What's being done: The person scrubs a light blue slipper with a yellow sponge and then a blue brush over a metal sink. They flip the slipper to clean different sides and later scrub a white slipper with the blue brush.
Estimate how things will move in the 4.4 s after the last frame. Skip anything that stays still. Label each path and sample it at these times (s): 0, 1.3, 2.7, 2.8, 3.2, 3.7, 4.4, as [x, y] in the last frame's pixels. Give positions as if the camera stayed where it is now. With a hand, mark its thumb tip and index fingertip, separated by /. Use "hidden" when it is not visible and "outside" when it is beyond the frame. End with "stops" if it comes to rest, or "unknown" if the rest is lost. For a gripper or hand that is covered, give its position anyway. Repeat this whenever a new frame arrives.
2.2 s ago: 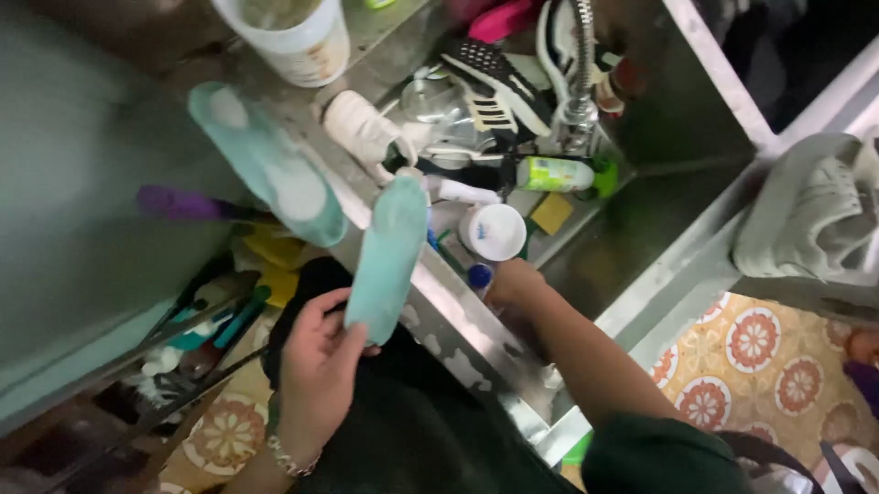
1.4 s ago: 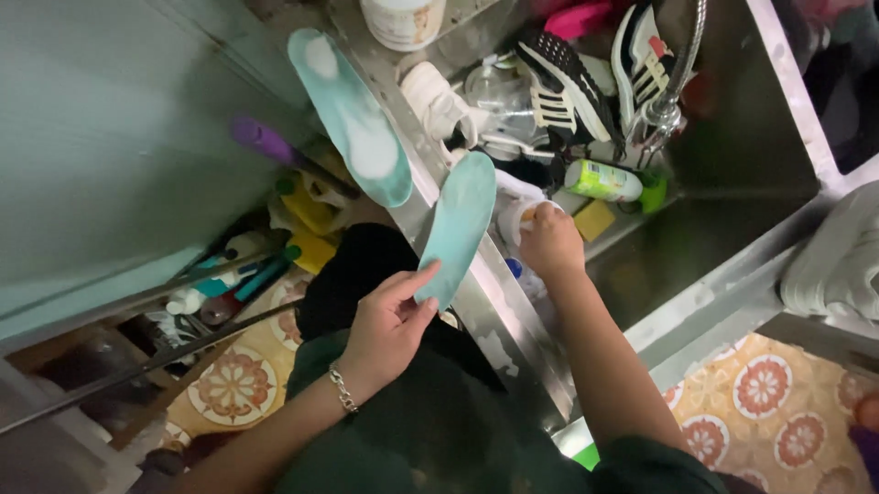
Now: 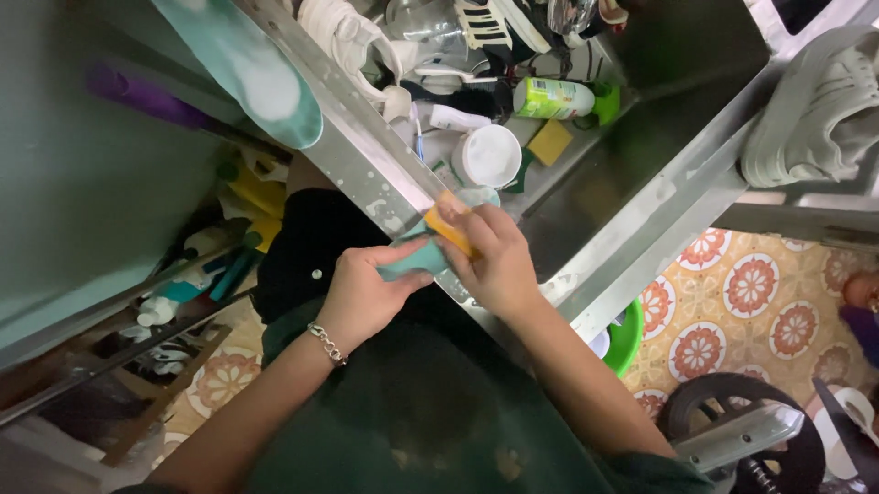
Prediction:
light blue insole: [427, 247] [426, 264] [440, 268] [425, 275] [437, 268] [433, 269] [430, 272]
orange-yellow sponge: [449, 228] [447, 238] [475, 227] [443, 251] [476, 240] [464, 262] [457, 248]
left hand: [434, 271]/[426, 235] [420, 306]/[414, 264] [433, 297]/[421, 264] [433, 293]/[420, 259] [425, 306]/[416, 269] stops
right hand: [439, 241]/[452, 222] [439, 253]/[447, 238] [468, 242]/[474, 225] [441, 266]/[444, 249] [472, 252]/[478, 235] [454, 274]/[465, 265] [462, 262]/[467, 251]

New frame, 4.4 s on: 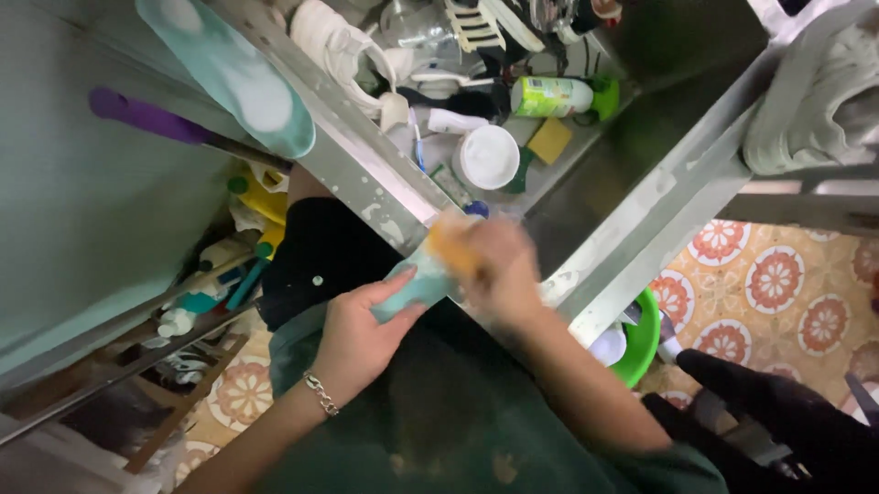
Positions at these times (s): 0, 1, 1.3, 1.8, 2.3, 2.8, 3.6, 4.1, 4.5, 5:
light blue insole: [426, 272] [452, 253] [463, 227] [465, 208] [462, 207] [463, 201] [416, 89] [427, 107] stops
light blue insole: [231, 71] [231, 71] [231, 71] [231, 71] [231, 71] [231, 71] [231, 71] [236, 70] [321, 154] [430, 263]
orange-yellow sponge: [452, 247] [499, 234] [469, 265] [488, 262] [481, 262] [472, 272] [530, 215] [483, 157] [538, 174] [483, 220]
left hand: [423, 307]/[412, 268] [430, 311]/[433, 244] [444, 310]/[442, 234] [453, 290]/[446, 213] [449, 283]/[436, 210] [455, 282]/[440, 206] [453, 147]/[383, 66] [313, 133]/[287, 145] [322, 222]/[306, 207] [412, 271]/[395, 243]
right hand: [458, 261]/[461, 250] [483, 242]/[493, 227] [466, 277]/[472, 268] [479, 274]/[495, 259] [471, 275]/[487, 259] [468, 287]/[477, 280] [517, 220]/[524, 200] [485, 177]/[491, 159] [530, 201]/[550, 147] [478, 236]/[484, 210]

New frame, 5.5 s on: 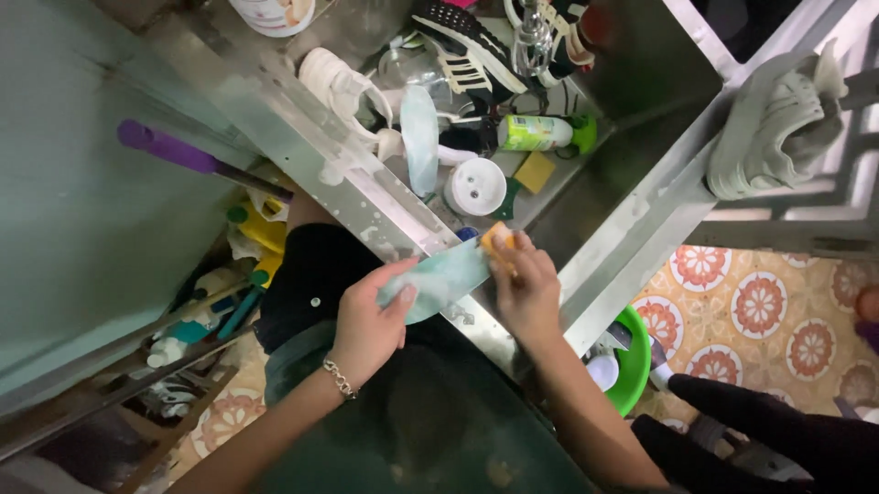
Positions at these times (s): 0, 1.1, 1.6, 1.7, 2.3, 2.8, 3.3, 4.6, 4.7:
light blue insole: [439, 279] [454, 283] [446, 296] [436, 303] [444, 292] [450, 291] [458, 281] [470, 248] [473, 240]
orange-yellow sponge: [499, 244] [497, 243] [493, 249] [454, 277] [496, 245] [501, 243] [487, 257] [497, 256] [443, 296]
left hand: [404, 289]/[414, 264] [419, 301]/[436, 274] [410, 319]/[421, 291] [405, 323]/[416, 289] [408, 316]/[417, 283] [415, 318]/[420, 283] [432, 309]/[433, 269] [455, 308]/[453, 242] [454, 309]/[448, 241]
right hand: [491, 263]/[493, 243] [492, 258]/[484, 249] [485, 276]/[480, 272] [461, 303]/[450, 292] [489, 264]/[491, 248] [499, 264]/[491, 261] [476, 281]/[476, 279] [494, 277]/[492, 265] [446, 320]/[445, 320]

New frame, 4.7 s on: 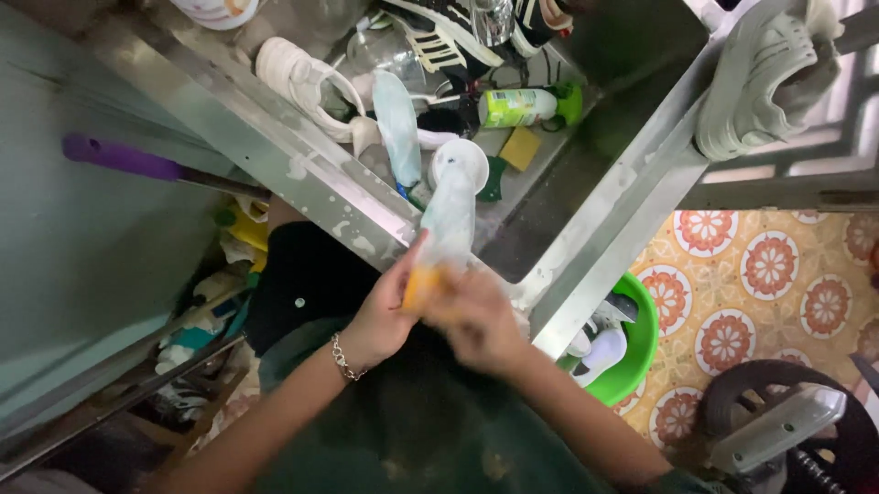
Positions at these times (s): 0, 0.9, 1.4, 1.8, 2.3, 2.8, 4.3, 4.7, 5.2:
light blue insole: [448, 226] [443, 234] [437, 237] [439, 220] [344, 106] [331, 88] [407, 273] [404, 246] [398, 249]
orange-yellow sponge: [423, 287] [472, 232] [474, 229] [431, 241] [528, 103] [502, 77] [466, 266] [519, 177] [525, 156]
left hand: [437, 299]/[424, 230] [438, 292]/[429, 225] [441, 295]/[425, 229] [431, 290]/[422, 234] [347, 183]/[328, 132] [327, 168]/[314, 123] [371, 207]/[338, 159] [350, 260]/[350, 246] [335, 282]/[364, 258]
right hand: [428, 310]/[426, 311] [472, 253]/[469, 242] [463, 253]/[460, 253] [432, 288]/[425, 278] [515, 143]/[530, 106] [476, 144]/[499, 106] [453, 294]/[428, 266] [502, 211]/[532, 158] [450, 178]/[448, 157]

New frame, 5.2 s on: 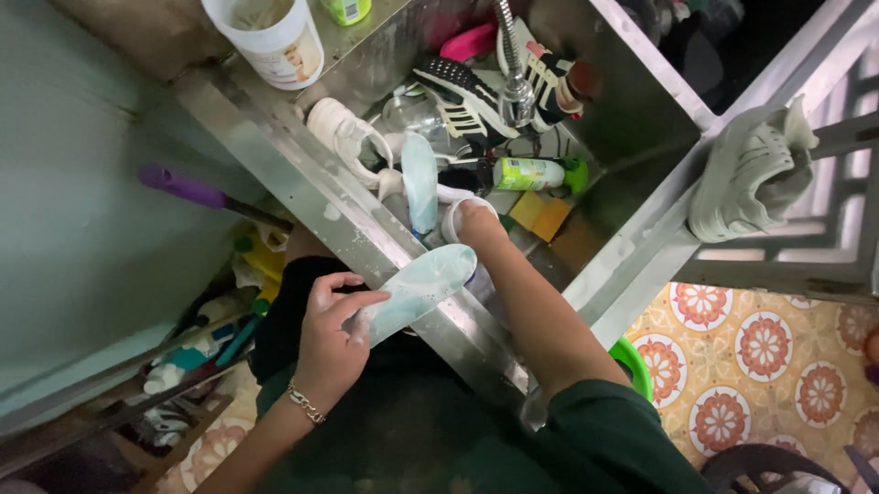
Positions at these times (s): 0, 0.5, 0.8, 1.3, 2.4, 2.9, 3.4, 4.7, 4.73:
light blue insole: [416, 291] [423, 297] [428, 295] [433, 288] [431, 298] stops
blue scrub brush: hidden [509, 216] [466, 279] [467, 276] [442, 310] [435, 312] [436, 312] [439, 295] [452, 281]
left hand: [355, 315]/[385, 296] [398, 332]/[397, 275] [394, 337]/[396, 279] [422, 327]/[416, 275] [410, 348]/[414, 287] [411, 352]/[410, 293] [409, 356]/[408, 304] [403, 318]/[404, 289] [403, 316]/[405, 288]
right hand: [463, 229]/[463, 210] [508, 225]/[534, 196] [465, 305]/[466, 253] [455, 292]/[460, 265] [435, 328]/[432, 302] [428, 335]/[427, 307] [427, 333]/[424, 305] [428, 312]/[432, 293] [435, 304]/[439, 286]

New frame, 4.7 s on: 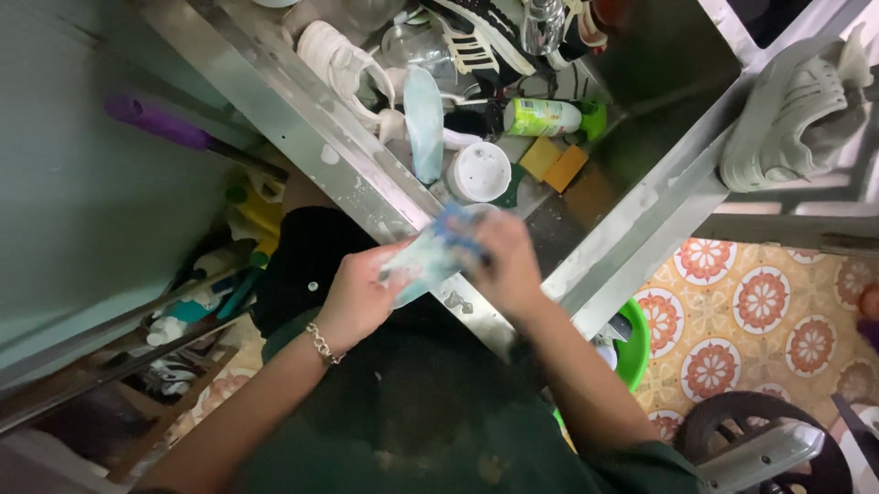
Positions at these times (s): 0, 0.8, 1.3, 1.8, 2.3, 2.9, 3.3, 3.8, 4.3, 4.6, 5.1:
light blue insole: [434, 255] [434, 259] [436, 258] [431, 272] [430, 273] [439, 274] [433, 278] [437, 277] stops
blue scrub brush: [461, 235] [470, 226] [455, 242] [459, 249] [456, 247] [492, 227] [458, 276] [467, 284] [467, 283] [466, 282] [449, 288]
left hand: [409, 271]/[410, 242] [408, 275]/[405, 251] [409, 278]/[408, 259] [404, 288]/[400, 267] [401, 292]/[403, 270] stops
right hand: [443, 259]/[448, 239] [454, 242]/[456, 217] [440, 262]/[439, 234] [442, 268]/[446, 240] [441, 265]/[441, 242] [483, 239]/[483, 217] [449, 292]/[446, 269] [456, 302]/[459, 272] [457, 299]/[458, 271] [457, 301]/[457, 269] [437, 309]/[438, 283]

